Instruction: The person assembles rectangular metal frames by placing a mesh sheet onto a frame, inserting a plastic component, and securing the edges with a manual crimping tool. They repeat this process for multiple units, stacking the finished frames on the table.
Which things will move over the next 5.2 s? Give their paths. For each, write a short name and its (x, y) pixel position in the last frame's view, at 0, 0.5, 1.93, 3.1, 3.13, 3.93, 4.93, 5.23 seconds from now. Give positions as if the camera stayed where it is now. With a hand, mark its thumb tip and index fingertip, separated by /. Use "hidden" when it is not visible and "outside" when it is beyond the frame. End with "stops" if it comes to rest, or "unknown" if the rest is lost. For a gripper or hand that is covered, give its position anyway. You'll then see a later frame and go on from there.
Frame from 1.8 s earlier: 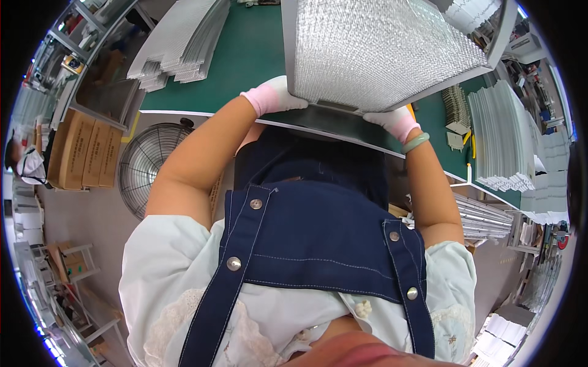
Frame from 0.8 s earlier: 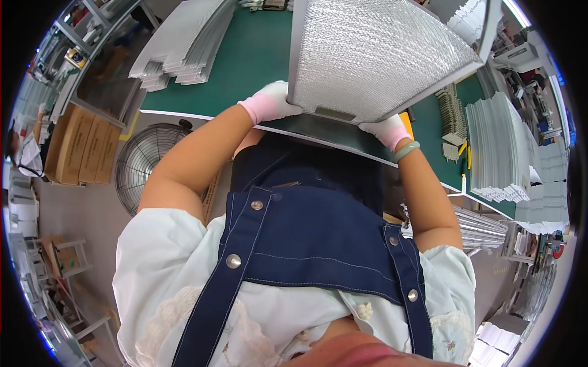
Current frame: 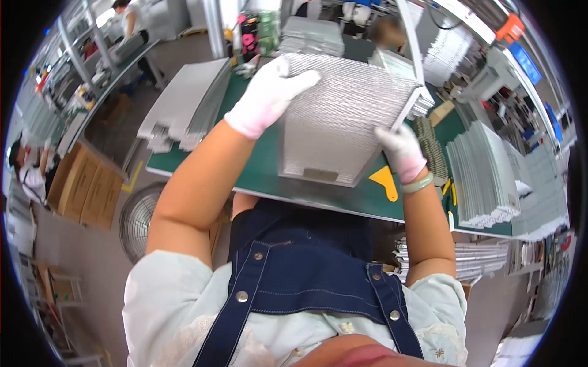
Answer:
metal-framed mesh filter: (340, 117) (336, 117) (342, 171) (342, 169) (342, 169) (338, 175) (338, 121) (337, 120)
black-handled mallet: (388, 160) (388, 160) (388, 160) (388, 160) (388, 160) (388, 160) (388, 160) (379, 132)
left hand: (318, 75)/(317, 69) (317, 75)/(317, 67) (327, 122)/(335, 115) (331, 111)/(323, 87) (331, 110)/(323, 86) (326, 128)/(315, 99) (381, 173)/(389, 149) (385, 177)/(382, 152)
right hand: (372, 133)/(369, 119) (393, 84)/(419, 60) (384, 126)/(377, 111) (394, 133)/(388, 117) (395, 132)/(388, 116) (387, 141)/(379, 124) (391, 149)/(395, 146) (376, 143)/(386, 142)

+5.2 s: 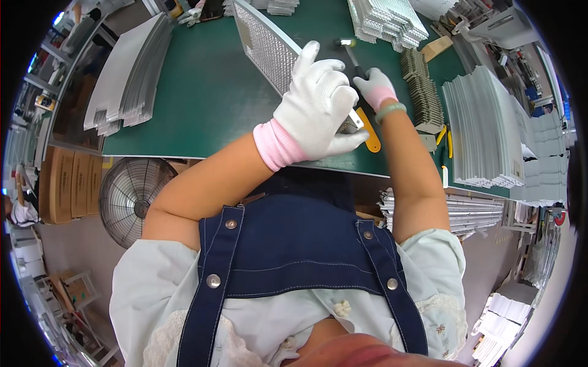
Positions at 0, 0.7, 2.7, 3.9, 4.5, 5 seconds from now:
metal-framed mesh filter: (280, 60) (278, 61) (307, 49) (305, 50) (305, 51) (310, 48)
black-handled mallet: (356, 66) (478, 119) (390, 125) stops
orange and gray rivet gun: (503, 28) hidden (443, 41) (424, 31) (410, 34) (408, 38)
left hand: (357, 133)/(351, 100) (358, 128)/(348, 99) (387, 116)/(386, 88) (386, 111)/(389, 85) (386, 109)/(379, 86) (388, 119)/(389, 89)
right hand: (355, 78)/(368, 77) (462, 143)/(468, 137) unknown

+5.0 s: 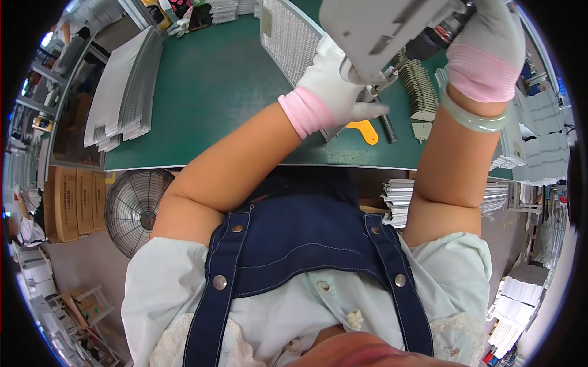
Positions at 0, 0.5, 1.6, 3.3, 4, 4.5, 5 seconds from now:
metal-framed mesh filter: (297, 48) (257, 135) (357, 191) (368, 161) (367, 165) (365, 165) (349, 164)
orange and gray rivet gun: (390, 28) (412, 9) (379, 73) (440, 57) (417, 52) (413, 59) (426, 15)
left hand: (381, 109)/(378, 80) (274, 97)/(264, 81) (321, 192)/(331, 183) (346, 140)/(345, 126) (354, 145)/(354, 125) (360, 141)/(345, 126) (313, 153)/(307, 138)

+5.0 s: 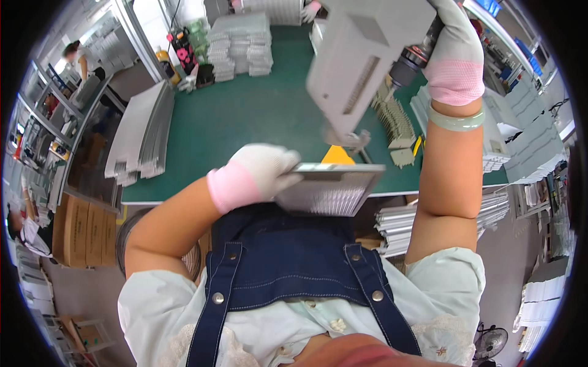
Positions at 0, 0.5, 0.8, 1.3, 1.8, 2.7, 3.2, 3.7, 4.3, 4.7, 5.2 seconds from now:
metal-framed mesh filter: (322, 188) (266, 185) (250, 139) (233, 124) (235, 123) (270, 154) (256, 150) (453, 105) (468, 113) stops
black-handled mallet: (362, 151) (362, 151) (362, 151) (341, 124) (306, 18) (331, 109) (347, 113) stops
orange and gray rivet gun: (372, 50) (408, 55) (397, 49) (418, 14) stops
left hand: (291, 182)/(286, 171) (204, 194)/(200, 176) (171, 167)/(166, 152) (197, 159)/(194, 154) (195, 160)/(193, 153) (276, 209)/(284, 183) (230, 150)/(238, 155) (335, 194)/(334, 162) (278, 181)/(272, 157) (113, 152)/(104, 143) (115, 165)/(107, 162)
right hand: outside (426, 24)/(431, 16) (417, 23)/(427, 19) (349, 144)/(356, 140) (318, 54)/(328, 48) (341, 122)/(348, 118) (313, 163)/(311, 165) (496, 136)/(493, 134) (515, 141)/(527, 147) (338, 182)/(339, 169) (331, 178)/(334, 164)

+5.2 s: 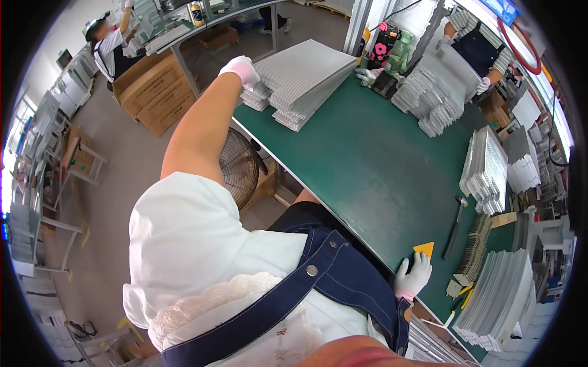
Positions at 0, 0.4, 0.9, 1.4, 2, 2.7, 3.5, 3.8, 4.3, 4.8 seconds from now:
notched silver mesh sheet: (299, 69) (294, 49) (394, 194) (395, 190) stops
thin translucent mesh sheet: hidden hidden hidden (442, 77) (447, 72) (446, 69) (446, 70) (451, 68) (445, 73) (448, 70)
left hand: (255, 77)/(248, 67) (260, 57)/(257, 53) (360, 213)/(358, 185) (430, 65)/(417, 59) (430, 52)/(422, 53) (435, 55)/(423, 55) (446, 51)/(446, 48) (440, 52)/(443, 46) (429, 61)/(422, 52) (439, 71)/(442, 66)
right hand: (406, 262)/(418, 255) (406, 260)/(417, 254) (411, 250)/(426, 244) (424, 195)/(428, 184) (470, 87)/(472, 85) (467, 91)/(480, 91) (461, 99)/(459, 104) (465, 97)/(470, 102) (461, 100)/(478, 103) (458, 86)/(458, 88)

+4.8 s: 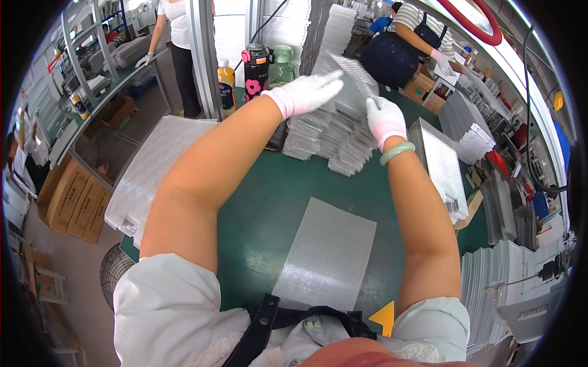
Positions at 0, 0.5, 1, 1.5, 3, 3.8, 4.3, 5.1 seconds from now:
notched silver mesh sheet: (328, 255) (328, 255) (328, 255) (328, 255) (323, 268) (325, 262) stops
thin translucent mesh sheet: (349, 81) (384, 61) (394, 83) (415, 60) (323, 276) (324, 272) (327, 267) (327, 267)
shiny corrugated mesh sheet: (444, 168) (444, 168) (444, 168) (444, 168) (444, 168) (444, 168) (444, 168) (463, 150)
left hand: (335, 92)/(338, 79) (329, 105)/(324, 101) (337, 103)/(330, 95) (332, 99)/(320, 84) (296, 286)/(280, 263) (298, 280)/(300, 259) (295, 302)/(287, 268) (298, 305)/(289, 274)
right hand: (369, 99)/(370, 99) (418, 101)/(416, 90) (434, 115)/(434, 103) (466, 134)/(468, 124) (342, 308)/(362, 301) (347, 302)/(357, 283) (384, 249)/(385, 240) (482, 153)/(493, 165)

